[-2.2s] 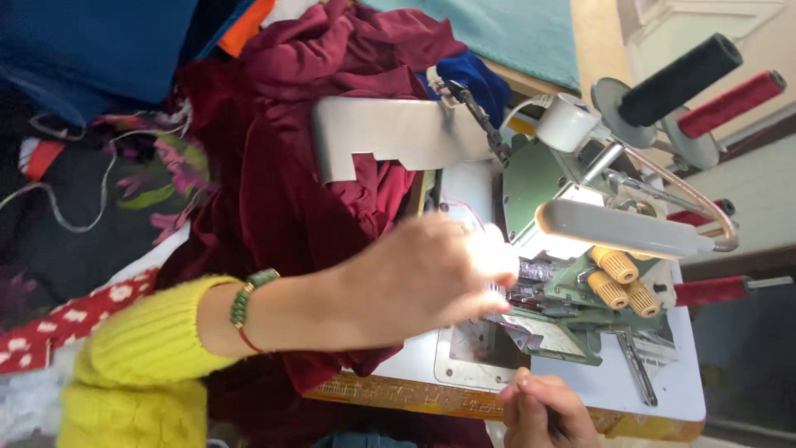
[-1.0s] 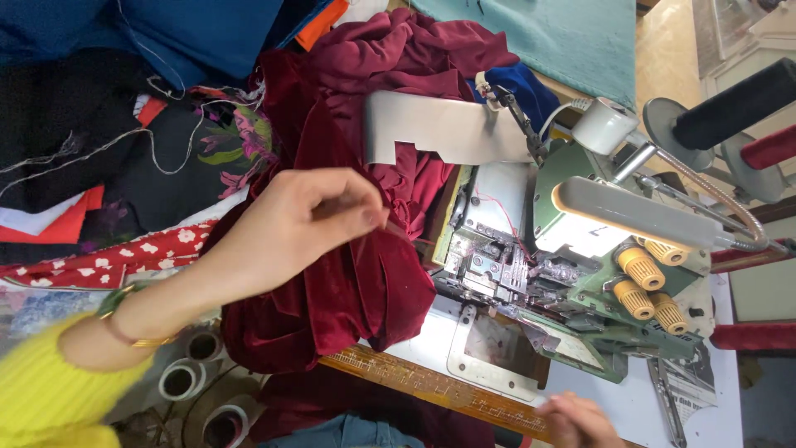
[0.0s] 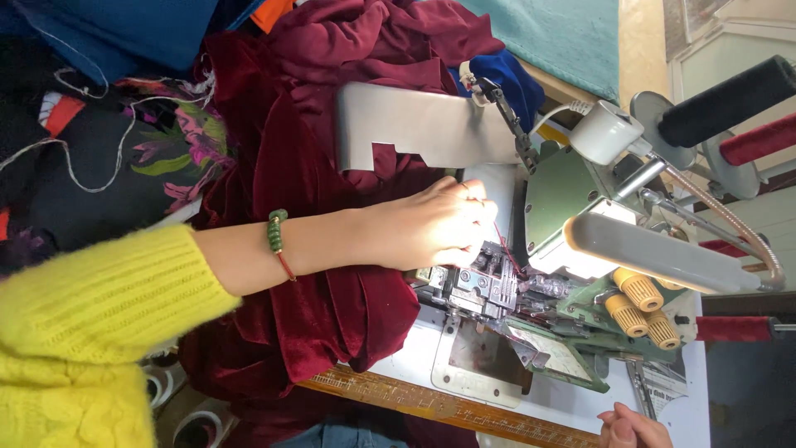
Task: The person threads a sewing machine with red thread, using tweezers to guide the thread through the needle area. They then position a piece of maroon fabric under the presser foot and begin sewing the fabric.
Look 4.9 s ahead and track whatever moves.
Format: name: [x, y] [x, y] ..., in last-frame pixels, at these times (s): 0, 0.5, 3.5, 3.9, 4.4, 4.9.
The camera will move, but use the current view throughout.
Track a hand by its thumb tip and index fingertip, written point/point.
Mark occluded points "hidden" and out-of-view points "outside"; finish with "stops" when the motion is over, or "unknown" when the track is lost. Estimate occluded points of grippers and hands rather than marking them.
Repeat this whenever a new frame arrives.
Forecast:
metal tweezers: hidden hidden [610, 421] [615, 421] [596, 394] [579, 378]
red thread: [498, 236] [510, 258] [482, 249] [491, 255] [500, 245] [496, 245]
left hand: [474, 261]/[458, 256] [489, 250]/[471, 264] [446, 241]/[442, 244] [476, 269]/[472, 270] [488, 272]/[479, 268] [478, 245]/[473, 263]
right hand: [621, 421]/[615, 403] [619, 418]/[611, 405] [637, 435]/[592, 398] [636, 426]/[591, 393] [624, 410]/[589, 379] [621, 405]/[589, 376]

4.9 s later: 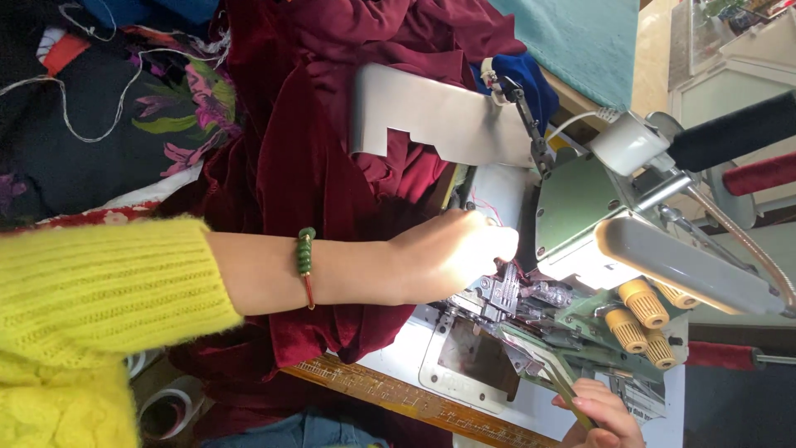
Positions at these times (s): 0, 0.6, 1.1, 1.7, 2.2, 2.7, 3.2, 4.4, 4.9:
metal tweezers: [572, 398] [573, 405] [573, 415] [550, 417] [556, 395] [555, 406] [485, 431] outside outside
red thread: [507, 255] [505, 254] [488, 260] [484, 323] [476, 308] [475, 319] [465, 335] [462, 406] [466, 386]
left hand: [488, 253]/[482, 272] [445, 249]/[469, 261] [463, 250]/[433, 236] [475, 319]/[469, 320] [447, 279]/[446, 286] [439, 271]/[431, 285] [462, 288]/[452, 314] [455, 411]/[449, 405] [451, 381]/[449, 378]
right hand: [614, 430]/[582, 397] [618, 443]/[588, 410] outside/[584, 417] [526, 363]/[533, 313] [511, 342]/[504, 342] [507, 350]/[538, 324] [448, 363]/[471, 365] [472, 416]/[479, 416] [483, 410]/[498, 412]

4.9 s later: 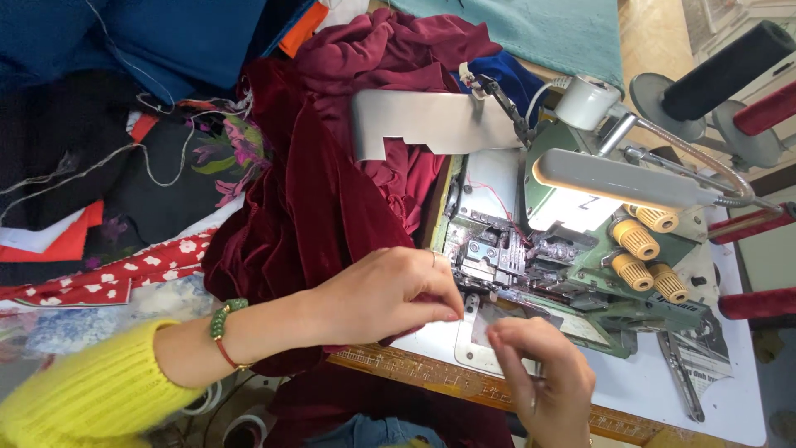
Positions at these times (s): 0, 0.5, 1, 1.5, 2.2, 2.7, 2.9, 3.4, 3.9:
metal tweezers: [604, 383] [666, 389] [658, 377] [663, 372] [635, 401] [629, 390] [611, 378] [625, 358] [585, 343]
red thread: [475, 321] [507, 218] [531, 239] [536, 243] [519, 242] [512, 232] [510, 222] [503, 214] [525, 241]
left hand: [459, 315]/[459, 316] [485, 221]/[474, 234] [482, 237]/[492, 251] [474, 220]/[475, 227] [484, 198]/[475, 208] [491, 244]/[469, 243] [506, 242]/[489, 251] [485, 235]/[462, 230] [486, 249]/[483, 262]
right hand: [496, 343]/[507, 340] [648, 354]/[666, 358] [642, 345]/[654, 349] [657, 379]/[660, 351] [698, 441]/[662, 393] [709, 431]/[640, 377] [654, 405]/[628, 368] [661, 387]/[654, 363] [618, 363]/[611, 354]

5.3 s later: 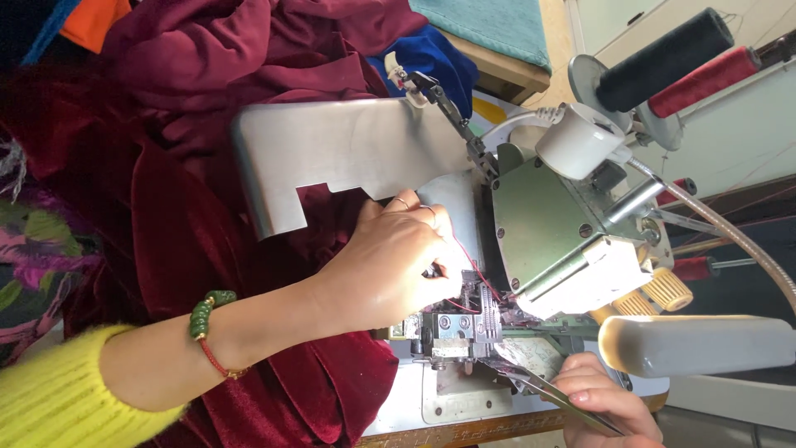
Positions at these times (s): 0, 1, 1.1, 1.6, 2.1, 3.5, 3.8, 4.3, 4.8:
metal tweezers: [557, 397] [563, 384] [570, 396] [534, 394] [523, 385] [580, 404] [592, 415] [584, 404] [556, 393]
red thread: [463, 305] [469, 306] [472, 307] [482, 307] [500, 294] [529, 304] [526, 297] [504, 288] [494, 288]
left hand: [446, 278]/[430, 295] [438, 276]/[416, 286] [447, 279]/[424, 287] [445, 288]/[430, 276] [482, 291]/[463, 314] [468, 310]/[487, 325] [476, 294]/[487, 309] [454, 292]/[468, 286] [468, 316]/[464, 293]
right hand: [651, 445]/[578, 399] [617, 435]/[583, 399] [572, 419]/[576, 393] [522, 388]/[525, 383] [505, 379]/[514, 379] [576, 413]/[591, 411] [584, 421]/[599, 422] [580, 414]/[592, 412] [553, 401]/[564, 392]

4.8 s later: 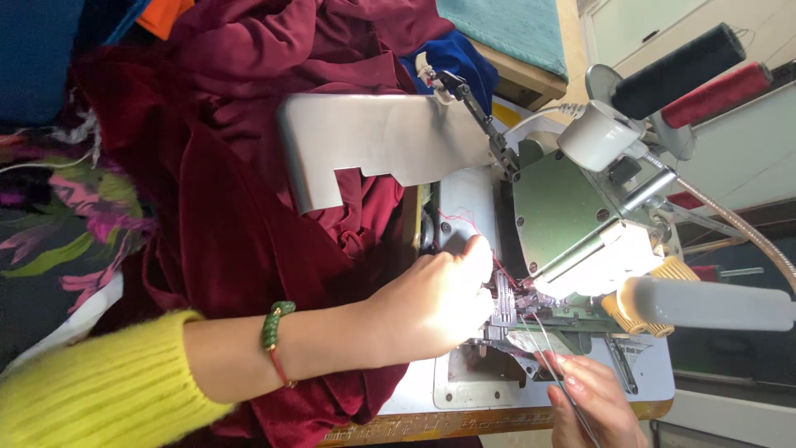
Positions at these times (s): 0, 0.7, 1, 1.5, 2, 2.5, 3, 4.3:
metal tweezers: [560, 380] [565, 366] [567, 367] [570, 372] [566, 367] [581, 363] [590, 358] [583, 373]
red thread: [504, 276] [504, 272] [499, 266] [500, 268] [502, 272] [503, 271] [499, 268] [488, 276]
left hand: [478, 301]/[475, 279] [457, 302]/[458, 299] [456, 307]/[456, 310] [476, 295]/[454, 295] [485, 294]/[466, 277] [482, 289]/[462, 274] [487, 287]/[469, 271] [488, 296]/[460, 275]
right hand: [556, 388]/[568, 379] [577, 390]/[588, 382] [580, 396]/[593, 381] [583, 394]/[592, 390] [577, 385]/[591, 381] [587, 354]/[595, 370] [584, 342]/[595, 363] [586, 368]/[598, 387]

